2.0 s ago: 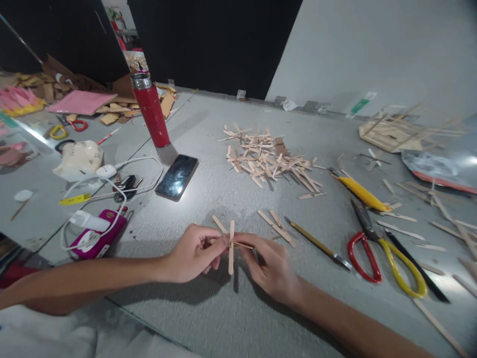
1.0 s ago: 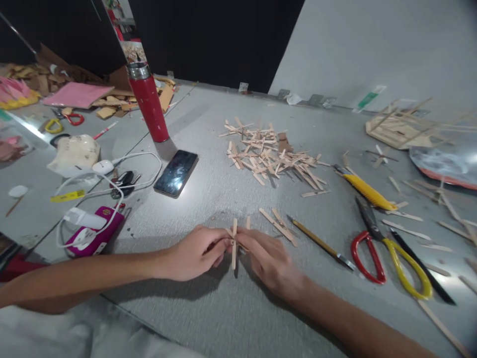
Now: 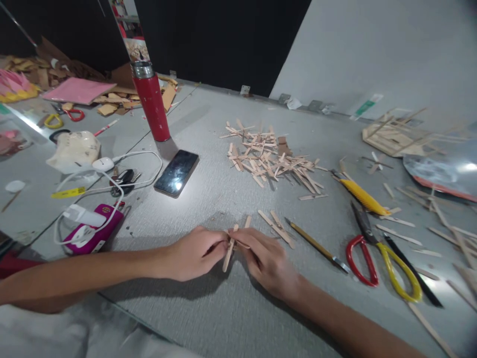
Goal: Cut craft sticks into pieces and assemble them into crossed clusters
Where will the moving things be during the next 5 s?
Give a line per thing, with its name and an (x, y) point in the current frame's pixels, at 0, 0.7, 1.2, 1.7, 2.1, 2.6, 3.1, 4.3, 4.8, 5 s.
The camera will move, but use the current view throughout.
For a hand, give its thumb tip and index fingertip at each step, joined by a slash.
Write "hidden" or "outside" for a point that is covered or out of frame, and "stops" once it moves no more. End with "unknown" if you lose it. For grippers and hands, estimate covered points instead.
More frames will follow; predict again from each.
crossed craft stick cluster: (232, 243) (236, 239) (232, 241) (231, 243) (231, 238) (230, 237) (229, 229) (226, 234) (231, 240) (231, 239)
left hand: (230, 243)/(222, 261) (231, 244)/(229, 249) (237, 255)/(232, 243) (236, 256)/(234, 251) (236, 255)/(235, 251) (243, 248)/(235, 246) (240, 234)/(229, 231) (236, 231)/(224, 232) (240, 238)/(228, 240) (237, 231)/(226, 239)
right hand: (243, 244)/(227, 237) (247, 239)/(231, 230) (242, 243)/(227, 233) (241, 246)/(226, 234) (242, 242)/(231, 226) (238, 240)/(233, 231) (245, 235)/(234, 236) (233, 240)/(221, 231) (234, 239)/(225, 243) (236, 241)/(227, 245)

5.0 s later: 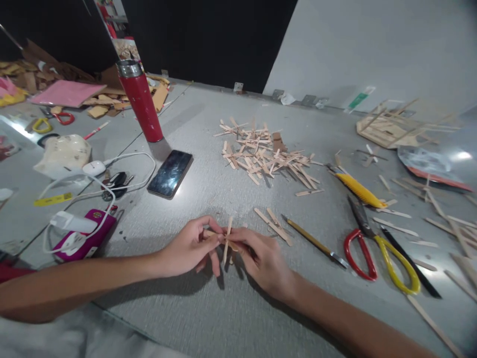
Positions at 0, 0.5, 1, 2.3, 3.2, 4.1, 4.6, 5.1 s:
crossed craft stick cluster: (227, 240) (228, 238) (228, 241) (231, 248) (231, 256) (226, 264) (225, 257) (226, 255)
left hand: (232, 232)/(222, 240) (228, 233)/(222, 239) (223, 235)/(220, 257) (216, 244)/(230, 249) (243, 327)/(235, 257) (239, 326)/(244, 241) (237, 316)/(244, 236) (230, 325)/(231, 240)
right hand: (232, 242)/(222, 246) (232, 246)/(224, 245) (232, 245)/(223, 247) (241, 250)/(242, 245) (242, 258)/(236, 263) (240, 261)/(234, 267) (238, 260)/(234, 266) (238, 256)/(236, 262)

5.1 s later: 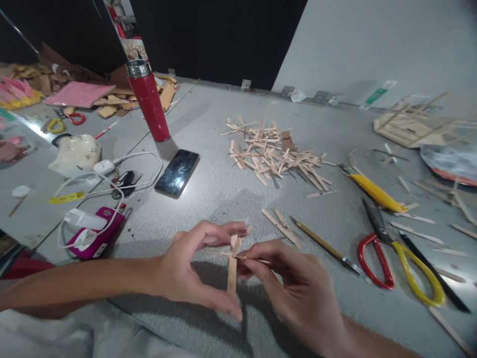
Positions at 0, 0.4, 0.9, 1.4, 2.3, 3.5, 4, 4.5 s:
crossed craft stick cluster: (233, 257) (239, 250) (237, 243) (237, 243) (238, 244) (238, 253) (238, 263) (238, 247)
left hand: (237, 328)/(239, 243) (231, 257)/(242, 245) (230, 240)/(236, 243) (234, 240)/(239, 245) (233, 244)/(238, 245) (229, 248)/(234, 253) (230, 263)/(242, 265) (231, 244)/(237, 248)
right hand: (245, 259)/(244, 265) (245, 251)/(248, 259) (241, 240)/(243, 248) (249, 246)/(236, 247) (252, 250)/(235, 246) (249, 256)/(240, 249) (257, 269)/(239, 263) (234, 258)/(248, 234)

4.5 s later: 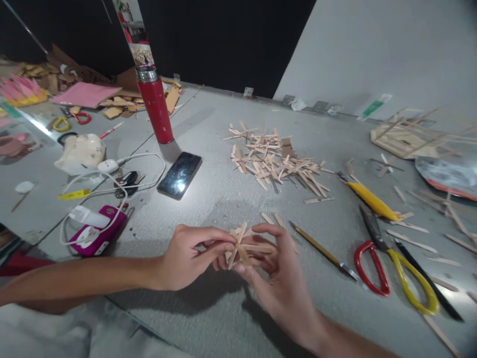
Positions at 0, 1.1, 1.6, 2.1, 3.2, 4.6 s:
crossed craft stick cluster: (238, 248) (239, 247) (238, 246) (238, 250) (242, 267) (238, 260)
left hand: (233, 245)/(238, 249) (234, 240)/(237, 253) (234, 238)/(236, 253) (236, 243)/(238, 258) (228, 261)/(243, 265) (229, 260)/(244, 257)
right hand: (235, 259)/(249, 236) (245, 250)/(237, 244) (242, 247)/(236, 244) (242, 251)/(235, 249) (249, 274)/(241, 267) (247, 267)/(239, 265)

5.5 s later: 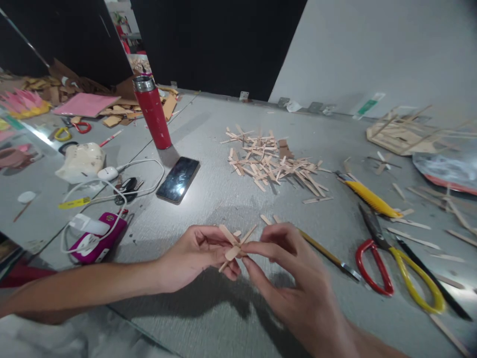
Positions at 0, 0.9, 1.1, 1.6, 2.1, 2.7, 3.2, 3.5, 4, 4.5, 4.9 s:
crossed craft stick cluster: (236, 248) (236, 253) (235, 253) (235, 257) (238, 261) (233, 263) (236, 268) (239, 259) (237, 256) (235, 253) (236, 249)
left hand: (240, 254)/(240, 250) (241, 262)/(240, 248) (240, 262)/(237, 250) (240, 268)/(240, 255) (240, 267)/(245, 261) (237, 285)/(240, 267) (241, 274)/(228, 243) (244, 259)/(234, 265) (243, 257)/(235, 292) (242, 258)/(235, 291) (243, 251)/(234, 279)
right hand: (250, 254)/(238, 254) (243, 253)/(232, 262) (243, 254)/(233, 263) (244, 257)/(234, 270) (246, 260)/(240, 278) (239, 266)/(255, 265) (243, 271)/(239, 280) (249, 262)/(243, 268) (249, 264)/(242, 271) unknown

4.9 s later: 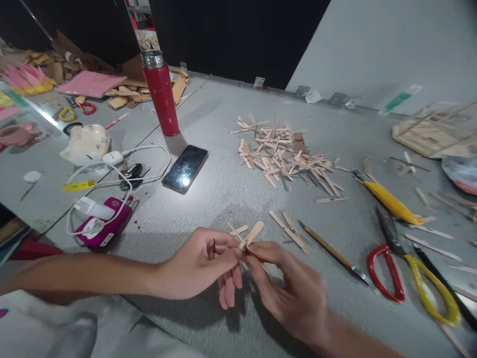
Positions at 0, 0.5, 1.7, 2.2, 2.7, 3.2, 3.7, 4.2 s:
crossed craft stick cluster: (245, 245) (243, 241) (243, 232) (244, 230) (244, 235) (246, 236) (246, 240) (247, 243)
left hand: (255, 248)/(242, 274) (247, 245)/(241, 260) (241, 240)/(240, 251) (225, 235)/(235, 231) (236, 250)/(240, 237) (238, 255)/(243, 241) (240, 259)/(243, 245) (233, 256)/(243, 247)
right hand: (253, 257)/(243, 257) (243, 238)/(250, 232) (244, 237)/(241, 248) (243, 235)/(236, 246) (242, 242)/(239, 259) (245, 240)/(243, 263) (248, 246)/(244, 271) (253, 254)/(242, 274)

